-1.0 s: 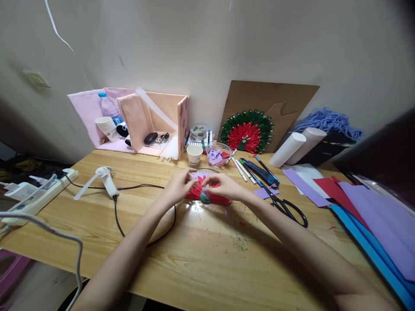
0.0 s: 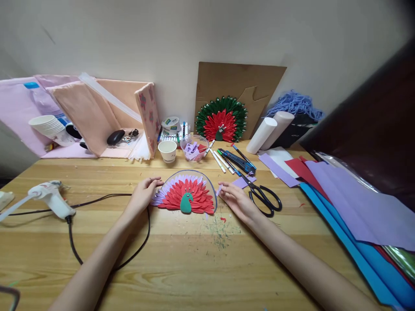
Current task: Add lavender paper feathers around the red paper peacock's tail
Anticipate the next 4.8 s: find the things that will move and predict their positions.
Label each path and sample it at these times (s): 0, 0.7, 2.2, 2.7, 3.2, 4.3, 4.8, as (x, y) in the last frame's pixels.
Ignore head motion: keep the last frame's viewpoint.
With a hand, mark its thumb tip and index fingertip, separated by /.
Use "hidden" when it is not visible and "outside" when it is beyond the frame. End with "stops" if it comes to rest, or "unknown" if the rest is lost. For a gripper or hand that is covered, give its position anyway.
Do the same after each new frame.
lavender paper feather: (220, 188) (227, 191) (213, 198) (212, 199) (208, 199) stops
left hand: (160, 179)/(162, 179) (213, 199)/(208, 201) (205, 197)/(201, 200) stops
right hand: (222, 188)/(220, 183) (231, 191)/(230, 189) (215, 200)/(214, 201) (217, 200)/(215, 199) (212, 200)/(211, 201) stops

